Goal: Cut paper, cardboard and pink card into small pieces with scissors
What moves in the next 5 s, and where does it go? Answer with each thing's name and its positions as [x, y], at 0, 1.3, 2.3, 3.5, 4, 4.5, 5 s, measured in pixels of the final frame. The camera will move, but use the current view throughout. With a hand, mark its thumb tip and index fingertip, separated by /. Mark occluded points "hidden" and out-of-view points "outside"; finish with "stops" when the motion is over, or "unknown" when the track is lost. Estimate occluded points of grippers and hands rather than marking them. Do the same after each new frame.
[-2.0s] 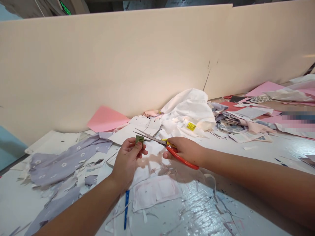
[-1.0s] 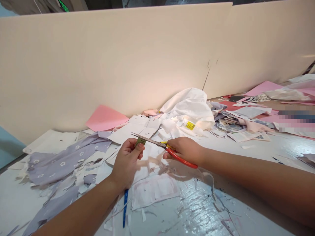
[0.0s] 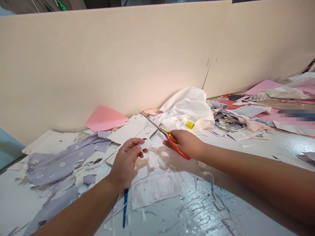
red and yellow scissors: [165, 133] [171, 137] stops
small green and white cardboard piece: [146, 144] [163, 161] [158, 167] stops
pale pink fabric piece: [155, 189] [162, 189] [157, 187] [152, 186] [152, 180] [150, 176] [149, 176]
left hand: [141, 144]/[142, 141] [154, 196]/[153, 185] [145, 183]/[145, 181] [149, 180]/[154, 169] [150, 174]/[153, 162] [149, 169]/[152, 158] [150, 168]/[151, 158]
right hand: [164, 142]/[174, 144] [161, 163]/[161, 156] [161, 166]/[161, 161] [158, 165]/[155, 164] [159, 162]/[150, 161] [164, 187]/[152, 163] [159, 182]/[152, 160]

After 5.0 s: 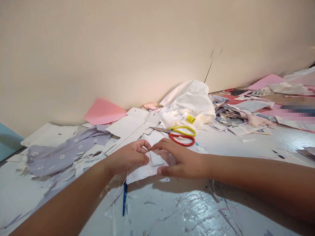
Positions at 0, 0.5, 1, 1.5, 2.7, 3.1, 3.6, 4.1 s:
pale pink fabric piece: [148, 168] [156, 163] [156, 160] [155, 161] [159, 154] [160, 153] [160, 153] [160, 150]
left hand: [149, 160]/[150, 151] [157, 159]/[154, 153] [156, 161]/[153, 154] [155, 156]/[153, 153] [155, 153]/[152, 150] [154, 152]/[156, 150] [155, 154]/[158, 149] [154, 157]/[159, 145]
right hand: [158, 174]/[151, 153] [160, 152]/[158, 151] [160, 159]/[156, 150] [159, 153]/[158, 145] [159, 151]/[159, 152] [158, 150]/[158, 151] [157, 148]/[160, 150] [158, 144]/[161, 147]

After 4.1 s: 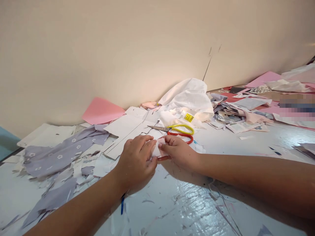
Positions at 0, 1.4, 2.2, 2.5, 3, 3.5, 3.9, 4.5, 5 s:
pale pink fabric piece: [158, 149] [157, 148] [151, 157] [153, 156] [154, 157] [154, 158] [158, 159] [162, 159] [162, 158]
glue bottle with yellow label: [188, 118] [188, 118] [188, 117] [188, 117] [201, 87] [194, 91] [175, 106] [167, 114] [191, 85]
left hand: [152, 156]/[157, 144] [148, 148]/[152, 139] [150, 148]/[153, 143] [149, 148]/[152, 140] [151, 148]/[152, 140] [155, 150]/[153, 140] [155, 149]/[154, 146] [164, 158]/[168, 158] [165, 157]/[167, 165]
right hand: [156, 143]/[159, 146] [155, 145]/[157, 145] [177, 118]/[182, 116] [191, 124]/[194, 120] [200, 89]/[199, 89] [191, 94]/[192, 91] [172, 111]/[175, 107] [164, 116]/[165, 113] [190, 83]/[193, 85]

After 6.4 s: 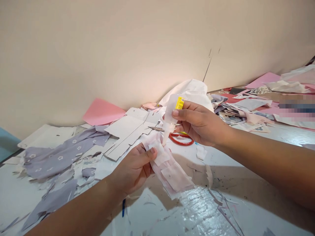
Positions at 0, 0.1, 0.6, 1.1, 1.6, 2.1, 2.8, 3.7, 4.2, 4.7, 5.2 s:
pale pink fabric piece: [167, 166] [168, 166] [169, 169] [168, 168] [165, 164] [160, 158] [160, 158] [162, 154] [161, 154] [158, 158] [155, 160]
glue bottle with yellow label: [172, 113] [172, 113] [172, 114] [171, 115] [171, 146] [181, 115] [180, 118] stops
left hand: [160, 147]/[166, 147] [159, 146]/[165, 146] [158, 149]/[166, 151] [158, 149]/[165, 151] [160, 146]/[163, 144] [158, 146]/[160, 141] [158, 145]/[158, 141] [153, 143]/[152, 136] unknown
right hand: [170, 114]/[170, 110] [171, 113]/[170, 111] [170, 113]/[171, 113] [170, 113]/[168, 112] [167, 155]/[164, 144] [179, 119]/[184, 112] [159, 150]/[160, 152] [162, 142]/[164, 146] [160, 144]/[164, 148] [158, 142]/[163, 146] [160, 144]/[158, 147]

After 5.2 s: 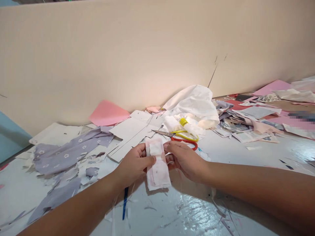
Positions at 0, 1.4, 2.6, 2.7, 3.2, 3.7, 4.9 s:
pale pink fabric piece: [157, 164] [161, 172] [158, 164] [157, 163] [156, 159] [156, 160] [165, 173]
left hand: [158, 158]/[159, 146] [159, 158]/[161, 155] [155, 150]/[157, 146] [154, 148]/[155, 145] [150, 146]/[155, 142] [152, 155]/[151, 143] [123, 140]/[111, 130]
right hand: [162, 148]/[161, 151] [165, 160]/[164, 160] [164, 160]/[161, 155] [163, 163]/[160, 157] [163, 161]/[160, 155] [160, 157]/[161, 153] [179, 142]/[182, 138]

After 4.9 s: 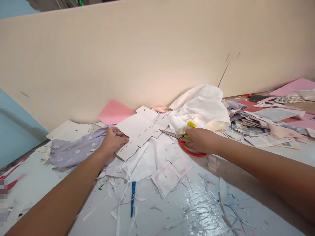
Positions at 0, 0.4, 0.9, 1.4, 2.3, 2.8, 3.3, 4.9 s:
red and yellow scissors: [181, 137] [184, 135] [198, 104] [199, 103] [200, 106] [203, 106] [209, 105] [195, 119]
large green and white cardboard sheet: [141, 130] [136, 122] [130, 112] [124, 99] [143, 115] [144, 115] [146, 108] [157, 116]
left hand: [130, 138]/[119, 128] [118, 130]/[107, 119] unknown
right hand: [186, 143]/[189, 140] [188, 142]/[194, 139] [191, 110]/[194, 112] [198, 100]/[199, 112] [190, 113]/[200, 113] [191, 112]/[202, 112] [195, 108]/[204, 112] [182, 128]/[190, 125]

